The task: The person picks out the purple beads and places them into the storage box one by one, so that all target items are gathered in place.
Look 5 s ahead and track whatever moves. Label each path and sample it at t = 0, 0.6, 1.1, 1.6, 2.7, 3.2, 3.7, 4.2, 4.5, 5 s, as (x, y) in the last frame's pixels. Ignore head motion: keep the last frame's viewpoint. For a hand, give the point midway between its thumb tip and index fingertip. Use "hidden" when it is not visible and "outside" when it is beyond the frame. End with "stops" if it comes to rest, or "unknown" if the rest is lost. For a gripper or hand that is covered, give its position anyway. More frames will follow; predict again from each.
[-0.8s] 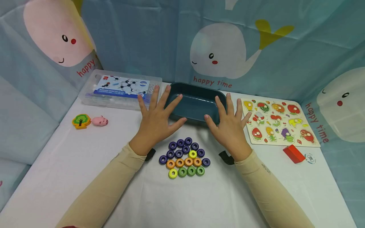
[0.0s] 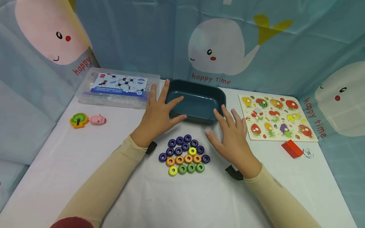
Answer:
purple ring bead: (205, 159) (205, 159) (204, 158) (212, 101) (205, 98) stops
purple ring bead: (200, 149) (200, 149) (200, 149) (200, 149) (200, 149) (199, 149) (201, 146) (211, 104) (210, 105) (208, 103)
left hand: (180, 107) (175, 115) (174, 114) (175, 109) stops
right hand: (206, 123) (203, 164) (202, 163) (210, 104) (203, 117) (197, 153) (199, 146) (208, 104) (207, 104) (200, 127)

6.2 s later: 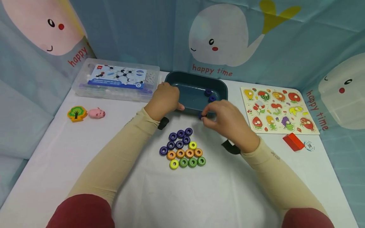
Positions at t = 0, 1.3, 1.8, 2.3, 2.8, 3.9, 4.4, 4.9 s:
purple ring bead: (201, 117) (209, 103) stops
purple ring bead: (189, 132) (187, 132) (188, 131) (200, 104) (202, 99) stops
purple ring bead: (186, 140) (186, 140) (186, 140) (186, 140) (186, 140) (185, 140) (186, 134) (201, 100)
right hand: (200, 119) (185, 130) (184, 134) (196, 107) (198, 98) (182, 145) (183, 137) (198, 103)

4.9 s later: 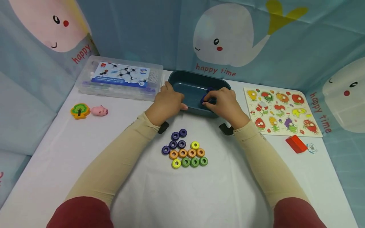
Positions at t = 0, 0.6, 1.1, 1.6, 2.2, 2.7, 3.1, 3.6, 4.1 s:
purple ring bead: (182, 133) (182, 133) (182, 132) (195, 111) (194, 95) stops
purple ring bead: (181, 144) (181, 144) (181, 144) (181, 144) (181, 144) (181, 144) (180, 144) (180, 144) (199, 104)
right hand: (201, 103) (197, 100) (180, 136) (193, 115) (192, 95) (191, 99) (179, 145) (178, 148) (195, 108)

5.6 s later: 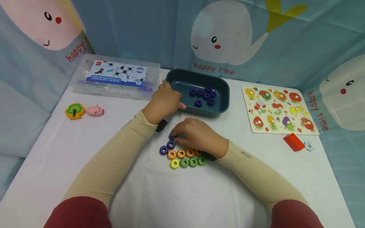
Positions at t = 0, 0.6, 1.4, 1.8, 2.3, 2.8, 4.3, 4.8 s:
purple ring bead: (172, 136) (195, 107) (203, 99) stops
purple ring bead: (171, 145) (171, 145) (171, 145) (171, 145) (171, 145) (170, 145) (182, 88) (182, 88)
right hand: (171, 140) (191, 111) (201, 99) (202, 97) (176, 130) (169, 148) (182, 103) (158, 153)

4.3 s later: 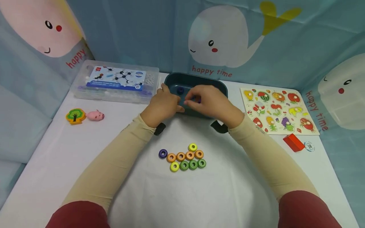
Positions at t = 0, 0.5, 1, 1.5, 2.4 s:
purple ring bead: (163, 153) (162, 153) (162, 154) (177, 123) (192, 89)
right hand: (180, 106) (158, 156) (157, 158) (170, 126) (186, 89)

